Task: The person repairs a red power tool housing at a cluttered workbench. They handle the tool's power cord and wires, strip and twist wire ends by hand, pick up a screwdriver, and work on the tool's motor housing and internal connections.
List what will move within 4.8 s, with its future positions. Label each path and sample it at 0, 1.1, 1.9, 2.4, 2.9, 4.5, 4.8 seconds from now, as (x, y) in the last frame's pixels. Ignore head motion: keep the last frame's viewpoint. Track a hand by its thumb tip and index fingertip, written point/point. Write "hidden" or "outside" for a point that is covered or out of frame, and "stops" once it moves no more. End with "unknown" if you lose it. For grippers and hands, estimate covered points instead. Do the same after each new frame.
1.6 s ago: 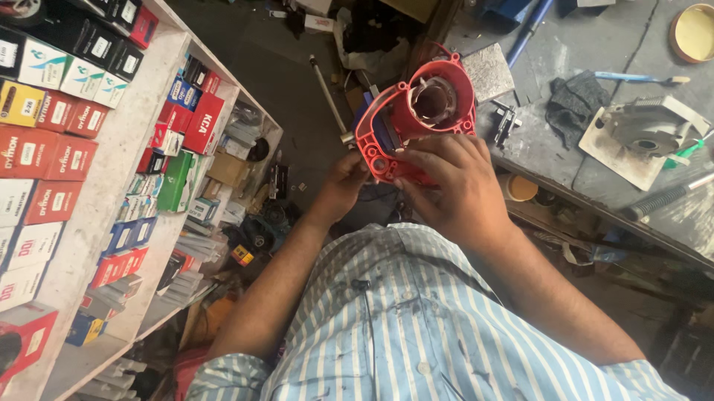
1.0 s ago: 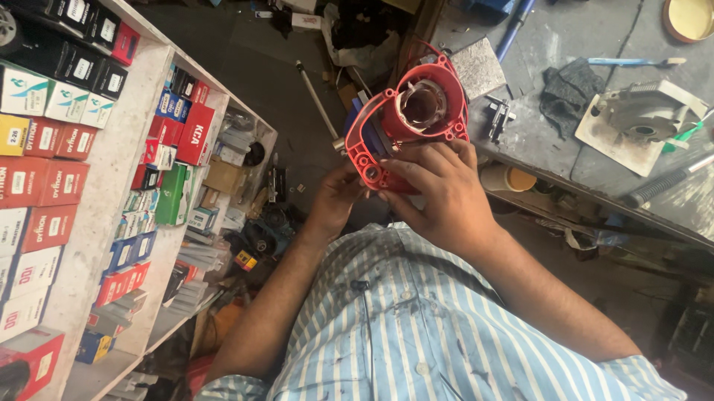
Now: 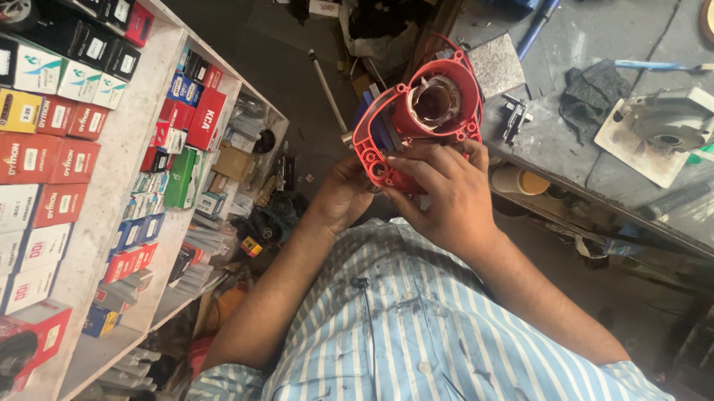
black power cord: (379, 172) (377, 172) (381, 170) (415, 177) (483, 249) (474, 190) (463, 188)
left hand: (375, 170)/(385, 152) (379, 163)/(373, 134) (381, 179)/(385, 170) (365, 156)/(366, 144) (482, 265)/(494, 235) (565, 220)/(589, 191) (556, 249)/(588, 215)
right hand: (387, 194)/(393, 161) (385, 198)/(386, 163) (389, 170)/(389, 161) (479, 196)/(476, 193) (545, 260)/(537, 248) unknown

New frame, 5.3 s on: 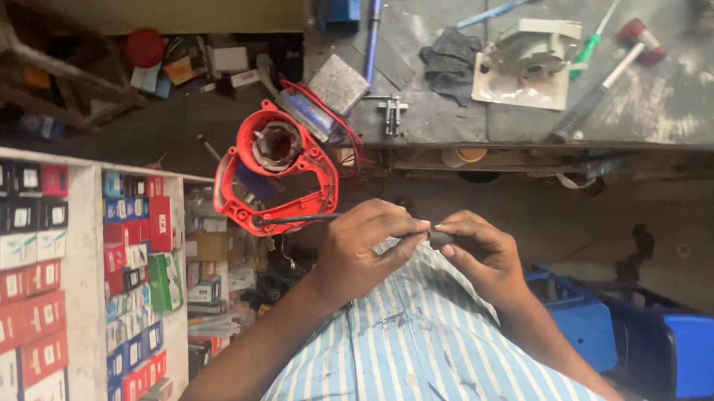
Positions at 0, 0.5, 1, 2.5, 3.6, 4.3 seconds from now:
black power cord: (312, 218) (318, 216) (317, 214) (313, 212) (307, 214) (294, 219)
black rubber cord sleeve: (444, 237) (446, 229) (444, 225) (448, 219) (438, 222) (440, 229)
left hand: (419, 238)/(421, 222) (421, 237)/(412, 224) (417, 233)/(421, 221) (408, 231)/(420, 215) (405, 238)/(407, 224) (397, 239)/(405, 232)
right hand: (442, 251)/(438, 233) (440, 243)/(445, 227) (453, 232)/(454, 219) (438, 229)/(430, 219) (428, 231)/(424, 219) (434, 239)/(426, 222)

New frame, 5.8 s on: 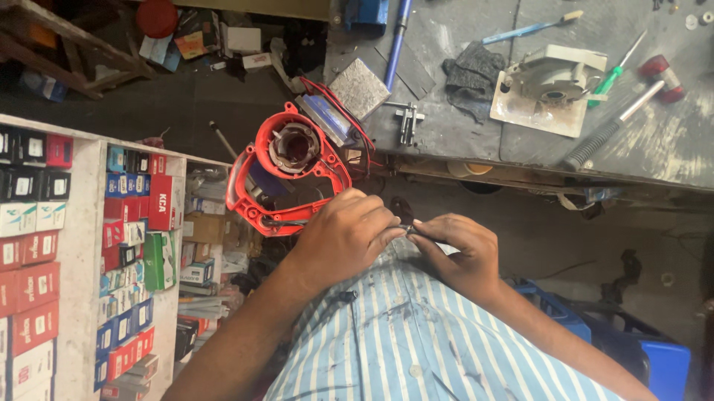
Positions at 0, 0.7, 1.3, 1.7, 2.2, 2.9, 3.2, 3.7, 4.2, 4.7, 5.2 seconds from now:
black power cord: (295, 224) (294, 221) (295, 221) (299, 221) (295, 223) (295, 222) (279, 226) (286, 226) (287, 225) (288, 224) (276, 219)
black rubber cord sleeve: (424, 232) (429, 240) (413, 229) (411, 228) (408, 223) (400, 230) (407, 232) (412, 257) (400, 261) (390, 266) (418, 238)
left hand: (402, 235)/(391, 225) (400, 242)/(391, 235) (394, 234)/(393, 224) (387, 227)/(385, 224) (382, 219)/(379, 220) (386, 218)/(381, 219) (379, 237)/(382, 218) (378, 250)/(377, 251) (371, 262)/(365, 260) (372, 266)/(364, 260) (371, 227)/(370, 221)
right hand: (411, 239)/(416, 224) (413, 245)/(411, 231) (412, 240)/(413, 221) (407, 229)/(408, 239) (409, 237)/(415, 216) (401, 218)/(405, 237) (417, 243)/(419, 245) (413, 270)/(415, 250) (404, 277)/(411, 265) (396, 274)/(410, 266) (456, 288)/(455, 216)

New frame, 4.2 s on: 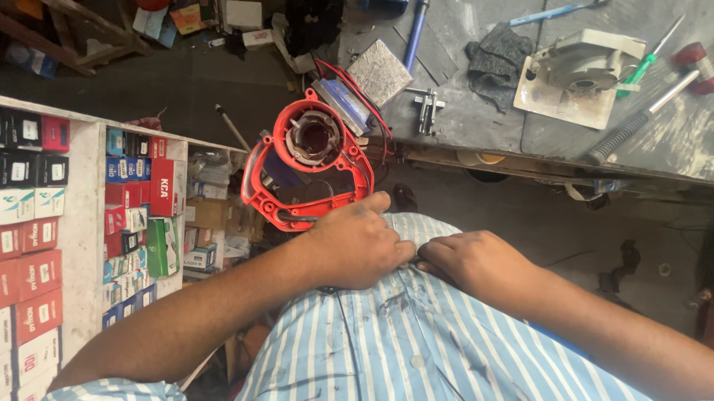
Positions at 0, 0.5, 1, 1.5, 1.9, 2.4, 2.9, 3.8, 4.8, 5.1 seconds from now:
black power cord: (303, 218) (304, 217) (296, 215) (353, 223) (301, 224) (310, 222) (315, 236) (292, 236) (279, 231) (283, 231)
black rubber cord sleeve: (419, 257) (410, 262) (447, 237) (421, 240) (441, 243) (470, 156) (446, 242) (423, 269) (396, 288) (389, 291)
left hand: (391, 258)/(384, 256) (391, 262)/(382, 256) (396, 224)/(396, 219) (389, 241)/(390, 206) (420, 242)/(416, 217) (426, 203)/(409, 207) (432, 258)/(415, 263) (387, 282)/(375, 280) (372, 281)/(352, 277) (373, 293)/(352, 284)
right hand: (424, 274)/(431, 261) (416, 271)/(430, 262) (486, 290)/(487, 215) (438, 283)/(455, 270) (454, 269)/(466, 257) (479, 165)/(492, 151) (450, 256)/(451, 234) (436, 284)/(432, 263) (398, 305)/(397, 278) (392, 307)/(394, 285)

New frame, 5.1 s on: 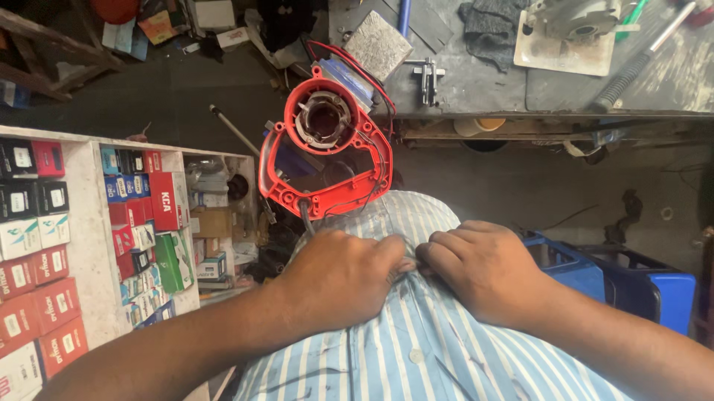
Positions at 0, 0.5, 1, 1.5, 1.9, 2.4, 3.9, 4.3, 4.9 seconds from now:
black power cord: (307, 221) (305, 220) (306, 209) (307, 212) (309, 215) (397, 212) (408, 196) (375, 224) (344, 178)
black rubber cord sleeve: (422, 265) (413, 258) (420, 241) (416, 245) (412, 254) (454, 203) hidden hidden hidden
left hand: (409, 269)/(385, 263) (407, 270)/(382, 262) (392, 249)/(381, 246) (400, 256)/(381, 251) (404, 262)/(381, 258) (398, 221)/(381, 220) (369, 212)/(371, 198) (342, 224)/(332, 224) (328, 196)/(312, 187)
right hand: (428, 281)/(427, 258) (422, 273)/(423, 255) (432, 257)/(427, 236) (428, 257)/(438, 243) (426, 262)/(433, 245) (479, 224)/(486, 185) (475, 184)/(482, 175) (424, 203)/(419, 197) (403, 161)/(394, 160)

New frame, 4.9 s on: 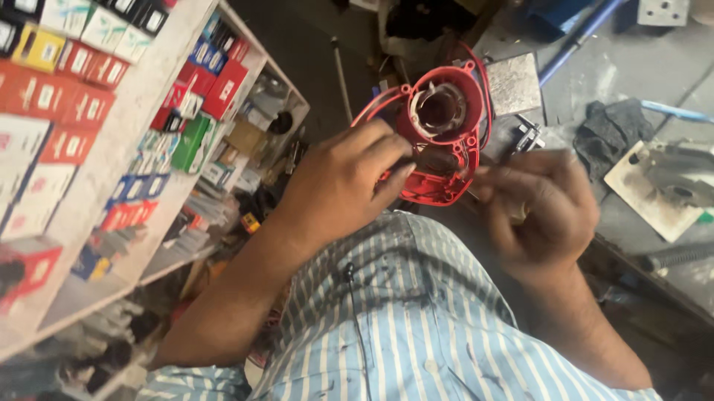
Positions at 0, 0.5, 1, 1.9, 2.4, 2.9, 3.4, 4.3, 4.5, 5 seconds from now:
black power cord: (430, 167) (404, 206) (375, 192) (427, 202) (418, 203) (420, 191) (415, 204) (402, 168) (405, 177) hidden
left hand: (404, 173)/(398, 156) (394, 213)/(402, 188) (385, 198)/(391, 185) (404, 198)/(423, 197) (411, 212)/(418, 204) (415, 197)/(412, 190) (413, 203)/(414, 197) (401, 175)/(401, 163) (406, 183)/(411, 170) (402, 192)/(404, 183)
right hand: (488, 188)/(484, 180) (412, 223)/(422, 213) (408, 218)/(444, 193) (419, 220)/(438, 210) (433, 242)/(425, 252) (432, 253)/(466, 238) (421, 238)/(424, 236) (424, 223)/(427, 189) (450, 238)/(450, 217) (456, 213)/(449, 207)

